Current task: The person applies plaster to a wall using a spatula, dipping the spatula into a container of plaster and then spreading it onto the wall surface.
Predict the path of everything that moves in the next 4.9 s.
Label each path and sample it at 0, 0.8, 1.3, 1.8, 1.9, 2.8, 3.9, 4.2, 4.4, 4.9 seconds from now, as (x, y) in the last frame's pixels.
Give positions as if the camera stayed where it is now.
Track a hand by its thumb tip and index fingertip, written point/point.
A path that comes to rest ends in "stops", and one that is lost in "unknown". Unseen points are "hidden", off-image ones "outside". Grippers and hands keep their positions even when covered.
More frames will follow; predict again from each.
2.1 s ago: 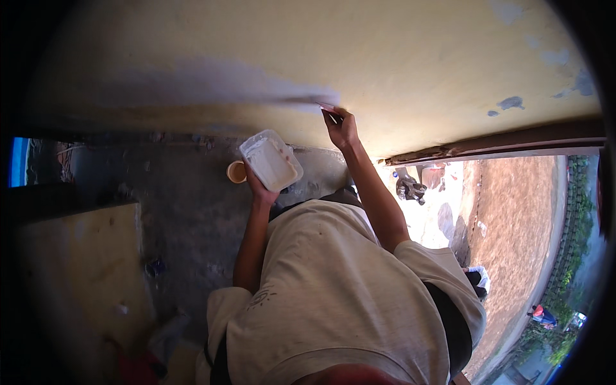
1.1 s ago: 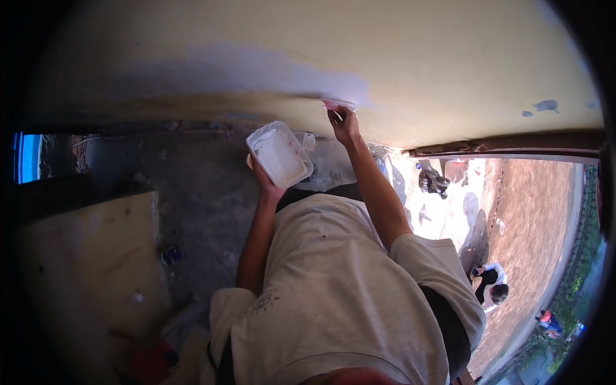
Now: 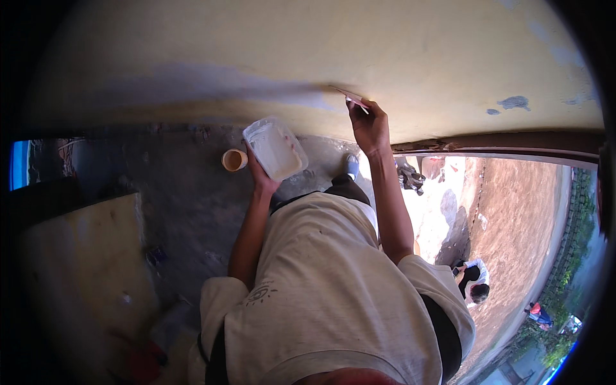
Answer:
clear plastic tub of plaster: (275, 149) (280, 150) (284, 147) (276, 145) (273, 145) (274, 139) (280, 142) stops
red plastic spatula: (353, 98) (342, 111) (323, 144) (342, 135) (345, 133) (396, 103) (376, 119) (377, 115) (378, 111) (379, 117)
left hand: (250, 142)/(271, 130) (255, 142)/(280, 130) (260, 138)/(283, 128) (250, 137)/(275, 128) (248, 137)/(272, 127) (249, 132)/(271, 122) (256, 132)/(280, 124) stops
right hand: (367, 100)/(359, 98) (352, 125)/(347, 118) (334, 155)/(329, 138) (348, 146)/(356, 132) (347, 144)/(349, 136) (407, 120)/(402, 112) (388, 124)/(382, 123) (387, 113)/(381, 112) (390, 114)/(382, 111) (386, 120)/(379, 117)

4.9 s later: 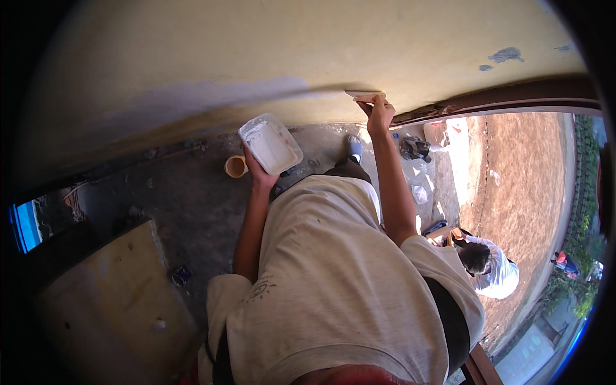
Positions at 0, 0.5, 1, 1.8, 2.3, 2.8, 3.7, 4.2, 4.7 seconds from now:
red plastic spatula: (366, 96) (364, 97) (357, 94) (356, 99) (364, 96) (369, 105) (342, 94) (369, 97) (351, 109)
right hand: (375, 98)/(367, 96) (372, 98)/(370, 97) (367, 94)/(364, 93) (363, 97)/(365, 98) (370, 96)/(370, 95) (369, 104)/(370, 103) (335, 103)/(343, 95) (359, 100)/(366, 101) (357, 107)/(352, 106)

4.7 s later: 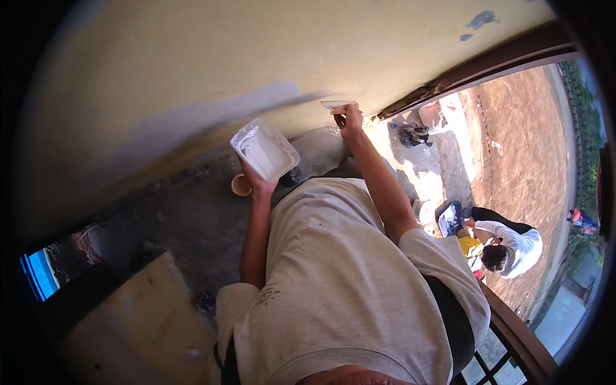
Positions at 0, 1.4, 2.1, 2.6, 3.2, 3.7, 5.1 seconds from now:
clear plastic tub of plaster: (265, 150) (270, 157) (271, 157) (274, 152) (254, 170) (256, 174) (260, 175)
red plastic spatula: (339, 107) (284, 143) (274, 150) (301, 140) (324, 113) (337, 103) (334, 91)
left hand: (241, 149)/(258, 135) (236, 156)/(262, 133) (242, 154)/(265, 133) (248, 152)/(269, 133) (232, 176)/(245, 156) (234, 179)/(247, 160) (236, 179)/(251, 158)
right hand: (344, 104)/(340, 104) (288, 138)/(294, 132) (273, 138)/(281, 136) (310, 129)/(303, 128) (331, 114)/(325, 112) (346, 105)/(340, 103) (344, 89)/(337, 89)

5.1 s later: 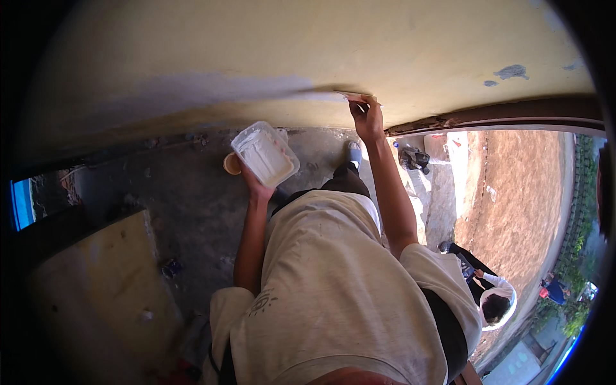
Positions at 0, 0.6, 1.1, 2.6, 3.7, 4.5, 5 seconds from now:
clear plastic tub of plaster: (265, 155) (269, 152) (269, 154) (268, 152) (267, 155) (279, 156) (277, 154)
red plastic spatula: (355, 97) (335, 110) (345, 117) (325, 137) (365, 110) (285, 157) (291, 144)
left hand: (241, 152)/(261, 137) (244, 148)/(267, 135) (245, 145)/(268, 133) (241, 146)/(265, 132) (242, 144)/(265, 132) (251, 147)/(279, 133) (251, 144)/(276, 130)
right hand: (365, 98)/(359, 96) (345, 112)/(335, 112) (359, 127)/(352, 122) (336, 149)/(350, 123) (378, 125)/(375, 121) (295, 151)/(300, 144) (301, 139)/(308, 137)

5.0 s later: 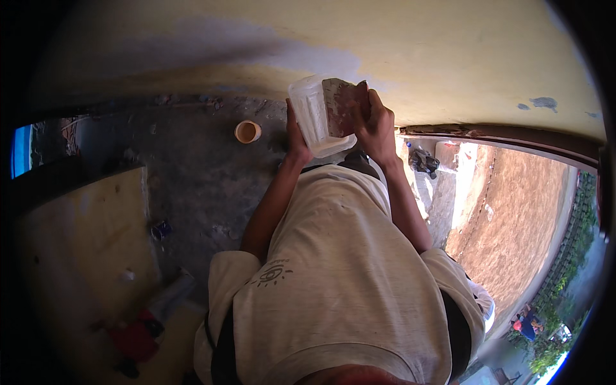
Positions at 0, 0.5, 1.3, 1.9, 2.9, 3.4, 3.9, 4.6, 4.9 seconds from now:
clear plastic tub of plaster: (317, 117) (321, 113) (326, 117) (326, 115) (332, 113) (333, 114) (323, 108) (301, 108) (306, 112)
red plastic spatula: (343, 107) (350, 98) (332, 111) (329, 113) (339, 108) (338, 112) (366, 108) (379, 84) (404, 69)
left hand: (292, 102)/(320, 95) (291, 95)/(325, 89) (302, 97)/(333, 92) (301, 97)/(332, 92) (312, 93)/(343, 93) (307, 92)/(345, 96) (302, 95)/(324, 92) (281, 98)/(302, 90) (283, 99)/(307, 92)
right hand: (355, 105)/(361, 105) (355, 103)/(362, 95) (344, 106)/(348, 101) (341, 107)/(344, 97) (349, 106)/(358, 104) (346, 108)/(347, 107) (378, 111)/(373, 106) (381, 87)/(377, 84) (415, 78)/(410, 72)

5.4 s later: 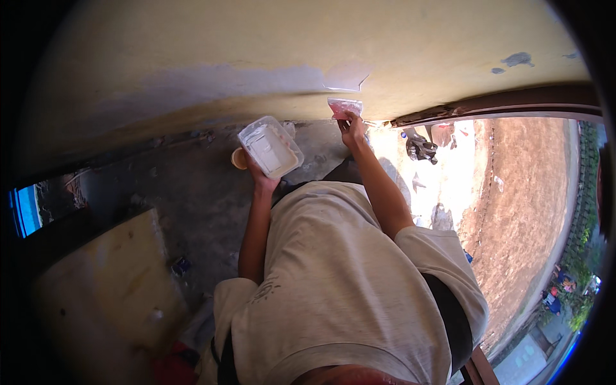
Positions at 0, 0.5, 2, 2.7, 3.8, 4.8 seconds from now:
red plastic spatula: (345, 108) (348, 90) (381, 79) (371, 105) (334, 106) (332, 109)
left hand: (247, 145)/(266, 130) (244, 141)/(267, 126) (253, 140)/(280, 128) (254, 144)/(274, 132) (246, 147)/(267, 133) (247, 142)/(267, 128)
right hand: (348, 111)/(346, 110) (353, 92)/(349, 89) (395, 78)/(391, 76) (375, 109)/(374, 108) (339, 108)/(336, 108) (339, 111)/(336, 110)

